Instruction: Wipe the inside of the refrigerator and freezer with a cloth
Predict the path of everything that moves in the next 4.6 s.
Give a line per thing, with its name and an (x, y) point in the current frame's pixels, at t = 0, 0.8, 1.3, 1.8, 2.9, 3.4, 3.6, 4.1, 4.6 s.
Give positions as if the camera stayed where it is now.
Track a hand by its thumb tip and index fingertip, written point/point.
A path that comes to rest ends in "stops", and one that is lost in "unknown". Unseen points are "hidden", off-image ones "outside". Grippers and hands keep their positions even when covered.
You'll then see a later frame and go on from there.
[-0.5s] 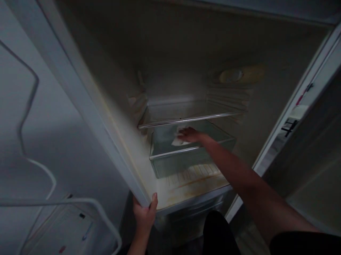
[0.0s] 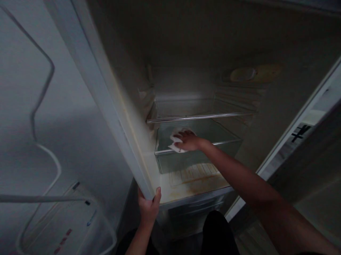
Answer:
white cloth: (178, 142) (174, 151) (223, 142) (226, 142) (225, 147) (236, 146) (220, 160) (176, 169) (205, 179)
right hand: (174, 144)/(172, 137) (173, 159)/(170, 145) (225, 142)/(228, 135) (219, 148)/(223, 140) (222, 152)/(225, 141) (227, 155)/(234, 144) (206, 156)/(216, 149) (172, 181)/(175, 168) (212, 179)/(209, 169)

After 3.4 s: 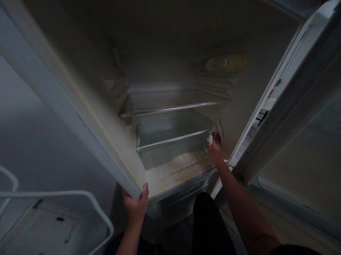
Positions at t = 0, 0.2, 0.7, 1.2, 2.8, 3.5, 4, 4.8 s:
white cloth: (215, 133) (203, 148) (161, 163) (191, 167) (162, 176) (200, 155) (201, 167) (206, 198)
clear plastic crisper drawer: (175, 145) (175, 145) (175, 145) (175, 145) (175, 145) (175, 145) (175, 145) (191, 165)
left hand: (146, 184)/(133, 181) (146, 184)/(134, 180) (146, 184)/(133, 180) (145, 184)/(134, 182) (145, 185)/(133, 184) (146, 185)/(133, 183) (146, 185)/(133, 182) (190, 199)/(193, 190)
right hand: (208, 142)/(213, 132) (190, 146)/(199, 138) (159, 175)/(160, 163) (196, 166)/(194, 158) (164, 186)/(163, 173) (191, 159)/(192, 155) unknown

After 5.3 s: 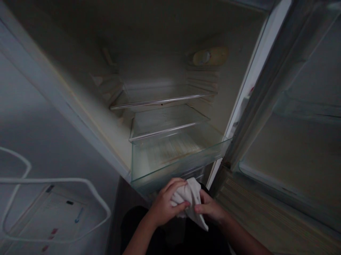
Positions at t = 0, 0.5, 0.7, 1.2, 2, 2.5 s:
white cloth: (190, 199) (185, 193) (184, 192) (190, 208) (187, 236) (193, 224)
left hand: (187, 202)/(188, 186) (179, 191)/(174, 197) (174, 191)/(170, 200) (186, 210)/(187, 191) (179, 210)/(179, 211) (188, 224)/(183, 221)
right hand: (194, 210)/(183, 192) (193, 199)/(192, 193) (194, 189)/(194, 194) (193, 187)/(187, 184) (192, 228)/(186, 208) (195, 215)/(199, 212)

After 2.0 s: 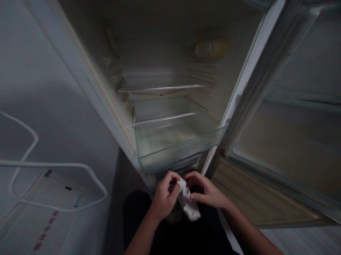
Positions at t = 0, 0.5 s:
white cloth: (188, 200) (192, 194)
left hand: (181, 182)/(180, 183) (188, 194)/(183, 193)
right hand: (192, 193)/(186, 181) (193, 188)/(197, 186)

